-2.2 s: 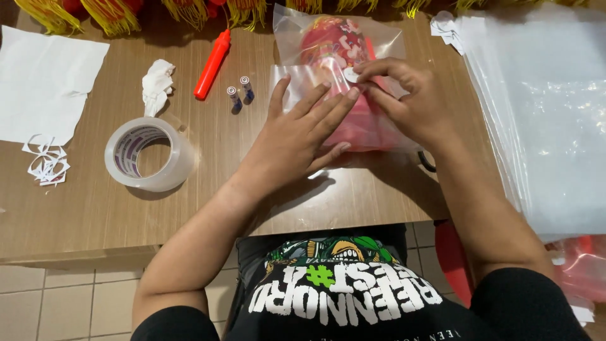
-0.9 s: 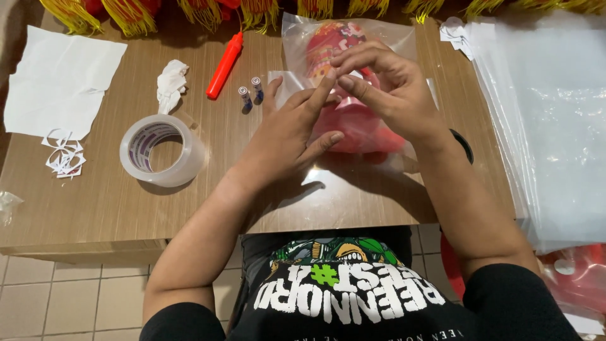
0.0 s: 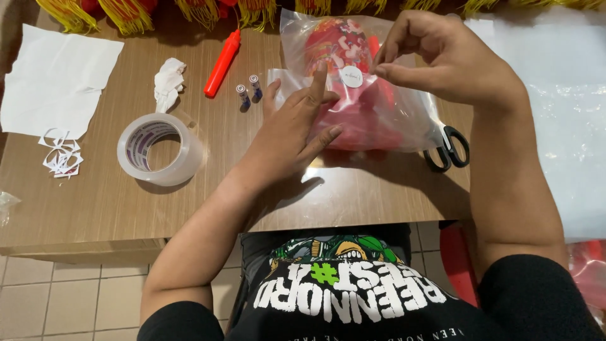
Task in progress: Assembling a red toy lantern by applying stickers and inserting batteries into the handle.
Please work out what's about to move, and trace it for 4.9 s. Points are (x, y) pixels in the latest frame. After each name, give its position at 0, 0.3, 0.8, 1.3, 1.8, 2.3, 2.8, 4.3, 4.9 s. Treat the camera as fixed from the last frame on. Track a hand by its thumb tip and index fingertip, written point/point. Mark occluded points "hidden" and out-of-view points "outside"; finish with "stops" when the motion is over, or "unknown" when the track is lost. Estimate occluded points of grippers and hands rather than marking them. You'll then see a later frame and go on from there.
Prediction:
red lantern packed in clear bag: (352, 85) (351, 85) (349, 84) (351, 84) (350, 85) (350, 84) (350, 84) (367, 87) (397, 101)
round white sticker: (351, 77) (350, 76) (348, 76) (347, 76) (346, 77) (347, 76) (347, 77) (370, 75) (377, 95)
left hand: (341, 129)/(322, 66) (340, 129)/(322, 67) (349, 113)/(348, 77) (353, 118)/(348, 83) (352, 118)/(347, 82) (351, 118)/(348, 83) (350, 118)/(347, 83) (333, 128)/(321, 81) (336, 160)/(326, 119)
right hand: (379, 74)/(389, 62) (365, 78)/(370, 65) (363, 78)/(365, 67) (362, 80)/(364, 69) (360, 84)/(362, 74) (360, 86)/(360, 64) (361, 83)/(346, 40) (433, 95)/(429, 86) (431, 138)/(414, 119)

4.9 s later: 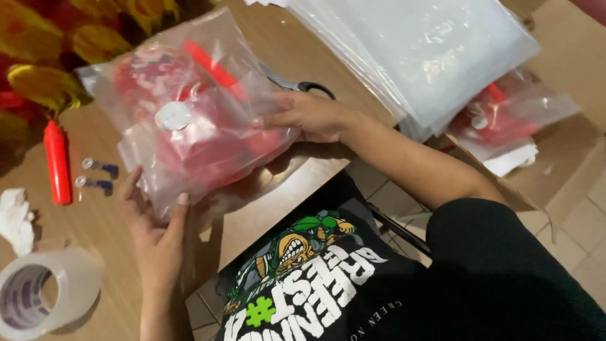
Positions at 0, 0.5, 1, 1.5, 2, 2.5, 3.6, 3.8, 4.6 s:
red lantern packed in clear bag: (189, 114) (500, 53) (585, 138) (500, 124) (487, 137) stops
round white sticker: (174, 116) (449, 76) (543, 159) hidden hidden hidden hidden hidden hidden
empty clear plastic bag: hidden hidden hidden hidden hidden (437, 32) (200, 143) (207, 143) (226, 149)
black-handled scissors: (298, 88) (298, 88) (298, 88) (298, 88) (298, 88) (298, 88) (298, 88) (298, 88) (290, 70)
left hand: (181, 198)/(139, 170) (297, 199)/(253, 158) (314, 203)/(301, 161) (314, 199)/(301, 159) (314, 199)/(301, 160) (265, 193)/(240, 153) (139, 172)/(122, 145) (161, 168)/(119, 142) (157, 167)/(132, 133)
right hand: (255, 123)/(239, 109) (532, 106)/(531, 83) outside (498, 115)/(498, 110) (522, 85)/(528, 67) (386, 60)/(399, 30) (150, 197)/(150, 166) (156, 219)/(153, 187) (292, 75)/(284, 63)

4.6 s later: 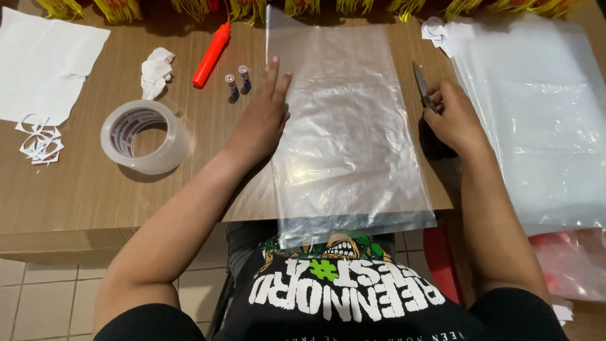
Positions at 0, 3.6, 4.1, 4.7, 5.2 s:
red lantern with yellow tassels: hidden outside (377, 32) (378, 13) (378, 13)
red tube lantern handle: hidden (275, 78) (288, 85) (306, 94) (321, 91)
red handle cap with cord: hidden (305, 53) (316, 57) (332, 65) (338, 86)
black-handled scissors: (429, 106) (446, 104) stops
left hand: (283, 113)/(288, 77) (274, 95)/(264, 63) (284, 91)/(282, 100) (310, 112)/(303, 105) (318, 128)/(331, 75)
right hand: (430, 111)/(429, 98) (524, 36)/outside (404, 75)/(427, 11) (343, 48)/(348, 66) (329, 64)/(343, 92)

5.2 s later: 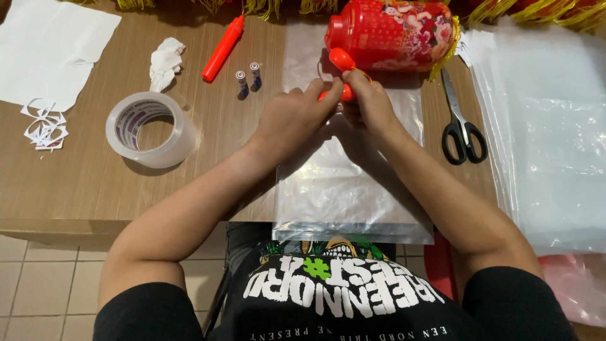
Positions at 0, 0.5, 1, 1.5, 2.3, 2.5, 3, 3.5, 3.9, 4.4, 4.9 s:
red tube lantern handle: (330, 96) (330, 106) (332, 101) (332, 97) (332, 102) (331, 100) (318, 114) (321, 90) (315, 82) (344, 68) (334, 75)
red handle cap with cord: (348, 92) (355, 93) (352, 91) (351, 93) (351, 92) (352, 90) (351, 92) (368, 78) (342, 106) hidden hidden
small blue battery: (256, 77) (256, 77) (256, 77) (256, 77) (256, 77) (256, 77) (256, 77) (256, 77) (256, 77) (256, 77) (258, 64)
left hand: (325, 133)/(342, 80) (341, 114)/(341, 97) (338, 101)/(343, 99) (337, 121)/(343, 88) (339, 115)/(335, 90) (339, 103)/(339, 89) (327, 94)/(335, 101) (323, 90)/(324, 95) (326, 84)/(323, 68) (278, 51)/(263, 30) (267, 66)/(250, 53)
right hand: (341, 69)/(354, 99) (348, 73)/(356, 107) (345, 72)/(351, 104) (347, 71)/(354, 102) (344, 74)/(352, 105) (347, 69)/(355, 104) (346, 71)/(356, 104) (361, 60)/(376, 85) (347, 95)/(367, 96) (327, 97)/(324, 88) (324, 105)/(327, 101)

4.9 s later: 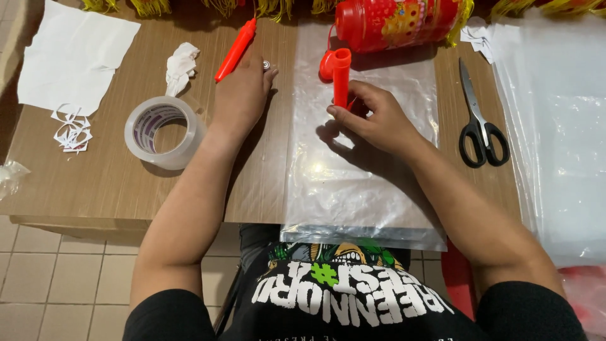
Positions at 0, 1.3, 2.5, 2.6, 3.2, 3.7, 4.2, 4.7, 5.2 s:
red tube lantern handle: (341, 80) (313, 113) (328, 115) (330, 114) (328, 112) (325, 112) (324, 113) (307, 134) (310, 131)
red handle cap with cord: hidden (350, 99) (370, 79) (366, 81) (353, 93) (350, 98) stops
small blue battery: (266, 68) (287, 87) (338, 96) (345, 104) hidden hidden hidden hidden hidden
left hand: (275, 70)/(259, 57) (302, 88)/(296, 54) (341, 114)/(343, 104) (344, 121)/(344, 108) (342, 118)/(340, 109) (342, 117)/(343, 105) (340, 114)/(341, 110) (328, 98)/(339, 129) (335, 108)/(339, 123)
right hand: (331, 110)/(334, 105) (318, 139)/(320, 129) (368, 82)/(364, 85) (368, 82)/(362, 80) (354, 102)/(347, 87) (348, 111)/(341, 92) (344, 112)/(338, 93) (344, 116)/(339, 99) (347, 112)/(342, 97)

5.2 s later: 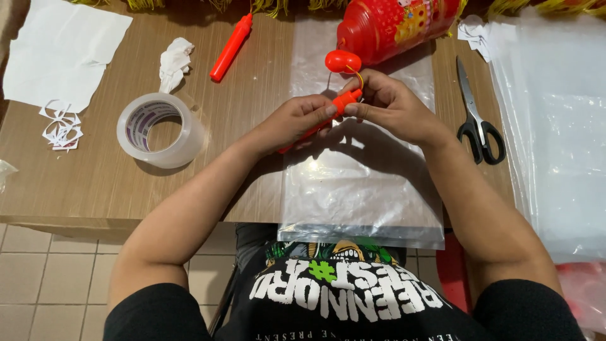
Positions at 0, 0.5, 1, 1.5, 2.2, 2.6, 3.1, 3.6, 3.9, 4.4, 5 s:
red tube lantern handle: (309, 130) (313, 134) (328, 109) (336, 92) (335, 100) (336, 96) (327, 107) (335, 93) (330, 102) (335, 101) (335, 98)
red handle cap with cord: (347, 99) (349, 101) (348, 94) (367, 75) (361, 86) (359, 87) (355, 90) (356, 84) (360, 79) (351, 84) (357, 76)
left hand: (334, 107)/(337, 121) (333, 98)/(336, 128) (346, 117)/(333, 101) (323, 101)/(325, 110) (331, 100)/(336, 116) (325, 117)/(323, 104) (330, 96)/(333, 116) (340, 110)/(324, 92) (340, 111)/(326, 87) (336, 100)/(338, 114) (329, 101)/(343, 96)
right hand: (346, 111)/(340, 95) (347, 111)/(343, 97) (342, 88)/(348, 102) (368, 65)/(370, 81) (362, 68)/(369, 99) (358, 70)/(364, 104) (355, 78)/(357, 103) (357, 69)/(354, 91) (357, 72)/(354, 79) (344, 87)/(340, 87) (355, 79)/(345, 77)

